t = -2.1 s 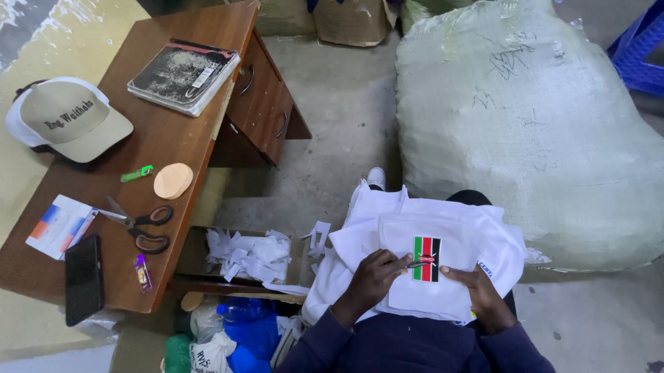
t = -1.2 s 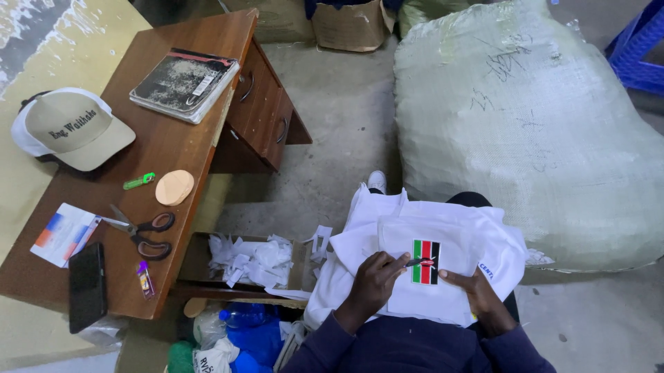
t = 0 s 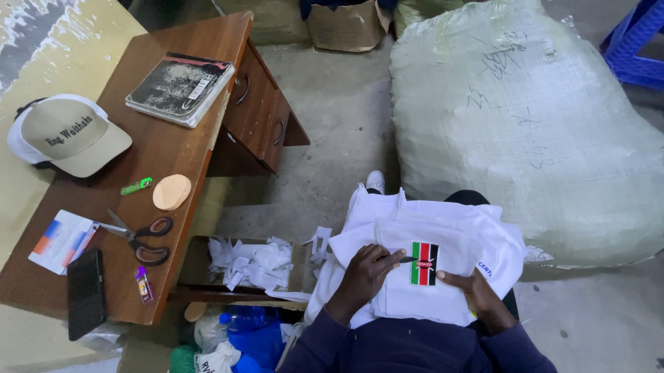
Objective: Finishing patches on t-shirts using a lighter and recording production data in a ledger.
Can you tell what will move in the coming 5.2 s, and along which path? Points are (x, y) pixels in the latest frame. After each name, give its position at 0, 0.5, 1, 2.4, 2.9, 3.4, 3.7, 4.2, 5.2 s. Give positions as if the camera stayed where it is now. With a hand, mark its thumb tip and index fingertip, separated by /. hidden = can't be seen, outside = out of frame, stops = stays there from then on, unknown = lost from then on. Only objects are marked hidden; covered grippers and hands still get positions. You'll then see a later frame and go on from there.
purple thread snips: (405, 259) (406, 264) (411, 269) hidden (118, 292) stops
purple lighter: (144, 285) (144, 285) (144, 285) (144, 285) (136, 271) (277, 247) (404, 273) (392, 252) (403, 251)
stack of white flag patches: (423, 269) (424, 269) (422, 267) hidden hidden (438, 240) (444, 242) (440, 250) (429, 255)
single white flag patch: (423, 264) (423, 263) (422, 258) hidden hidden (439, 240) (439, 246) (437, 250) (421, 260)
left hand: (392, 265)/(405, 248) (394, 272)/(403, 253) (403, 276)/(414, 258) (126, 284)/(113, 279) (144, 274)/(136, 268) (269, 248)/(279, 244) (395, 245)/(410, 279) (387, 241)/(390, 268) (400, 244)/(405, 271)
right hand: (437, 272)/(437, 242) (437, 271)/(437, 242) (445, 254)/(442, 233) unknown

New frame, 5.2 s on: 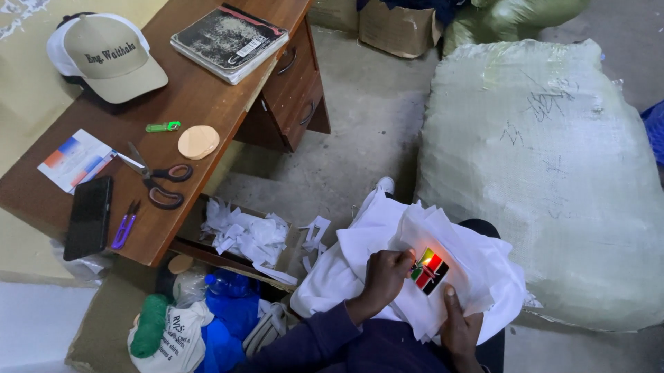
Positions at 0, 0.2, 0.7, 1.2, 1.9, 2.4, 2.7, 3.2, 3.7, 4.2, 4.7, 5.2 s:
purple lighter: (411, 259) (411, 257) hidden hidden hidden hidden hidden hidden (398, 239) (388, 230) (389, 235) (401, 268)
stack of white flag patches: (438, 269) (438, 269) (440, 269) (442, 267) (444, 265) (436, 270) (439, 269) (442, 268) (420, 279) (413, 281) (412, 284) (418, 285)
single white flag patch: (428, 271) (430, 271) (433, 269) (435, 268) (437, 266) (430, 271) (434, 270) (437, 268) (418, 274) (412, 276) (411, 281) (417, 280)
left hand: (412, 251)/(409, 278) (412, 251)/(409, 278) (414, 253)/(403, 279) (420, 259)/(409, 283) (420, 262)/(407, 285) (411, 240)/(401, 264) (411, 246)/(403, 270) (415, 256)/(397, 280) (405, 244)/(413, 238) (399, 238)/(405, 240) (396, 241)/(404, 235) (402, 270)/(405, 274)
right hand: (449, 287)/(460, 272) (450, 286)/(462, 269) (455, 285)/(469, 265) (458, 284)/(470, 266) (459, 285)/(467, 270) (453, 286)/(455, 276) (458, 285)/(467, 274) (462, 282)/(474, 267) (443, 280)/(441, 267) (437, 283)/(433, 269) (437, 285)/(436, 273) (441, 284)/(441, 275)

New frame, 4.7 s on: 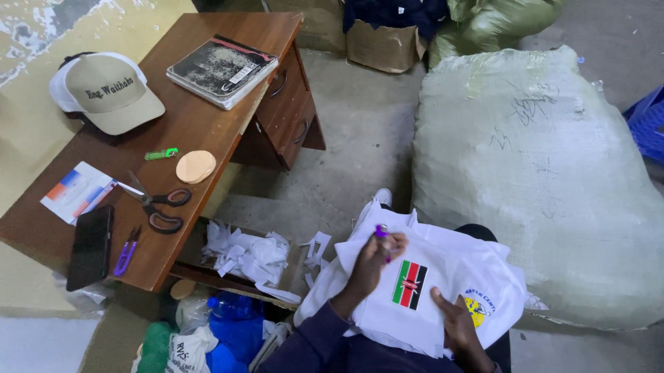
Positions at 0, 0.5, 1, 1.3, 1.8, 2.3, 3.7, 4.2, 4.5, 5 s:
purple lighter: (384, 240) (399, 273) (406, 281) (405, 273) hidden hidden hidden (414, 259) (294, 215) (134, 251)
stack of white flag patches: (410, 288) (415, 288) (425, 279) (428, 276) (427, 276) (430, 273) (432, 272) (420, 284) (420, 282) (446, 282)
single white flag patch: (409, 285) (414, 283) (423, 275) (421, 275) (421, 275) (424, 272) (427, 271) (421, 279) (426, 277) (420, 275)
left hand: (390, 245)/(398, 240) (399, 274)/(402, 279) (408, 264)/(405, 297) (402, 259)/(400, 286) (411, 260)/(402, 286) (416, 275)/(401, 296) (429, 252)/(406, 273) (418, 266)/(421, 257) (304, 222)/(300, 215) (150, 246)/(145, 239)
right hand: (434, 287)/(433, 275) (437, 285)/(437, 277) (447, 285)/(453, 278) (442, 290)/(441, 289) (440, 291)/(445, 278) (447, 289)/(446, 288) (449, 289)/(458, 278) (445, 287)/(439, 275) (453, 287)/(452, 276) unknown

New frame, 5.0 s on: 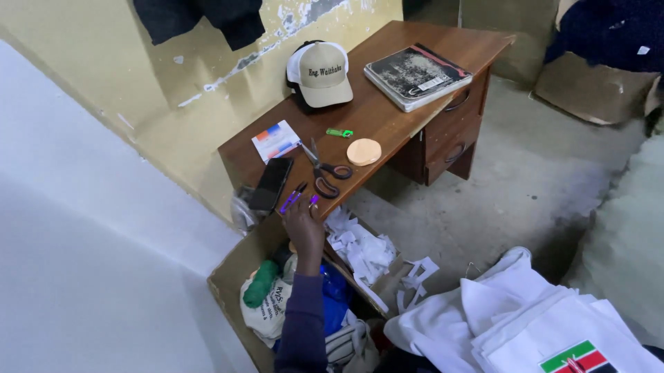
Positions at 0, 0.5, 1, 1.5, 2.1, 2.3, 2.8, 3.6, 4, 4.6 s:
purple thread snips: (292, 199) (294, 194) (380, 258) (531, 368) (513, 362) (507, 365) (508, 362) (555, 371) stops
left hand: (314, 203)/(312, 196) (293, 197)/(293, 197) (355, 211)/(355, 205) (519, 354)/(535, 355) (521, 369)/outside (500, 359)/(539, 369) (501, 347)/(531, 360) outside/(553, 363) (538, 372)/(550, 361) (539, 372)/(547, 367)

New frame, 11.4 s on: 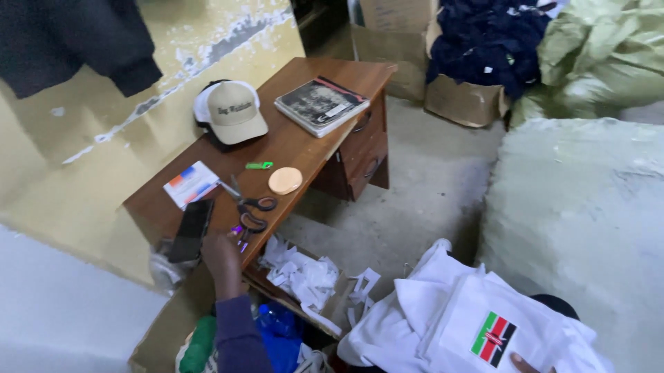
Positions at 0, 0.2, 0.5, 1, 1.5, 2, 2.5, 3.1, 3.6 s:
purple lighter: (236, 232) (228, 231) (218, 225) outside (470, 310) (465, 332) (479, 341) (468, 343) (470, 341)
left hand: (234, 232)/(229, 239) (227, 233)/(223, 232) (213, 225)/(210, 230) outside (466, 315)/(465, 321) (460, 315)/(468, 343) (481, 343)/(483, 342) (463, 326)/(461, 354) (470, 324)/(464, 356)

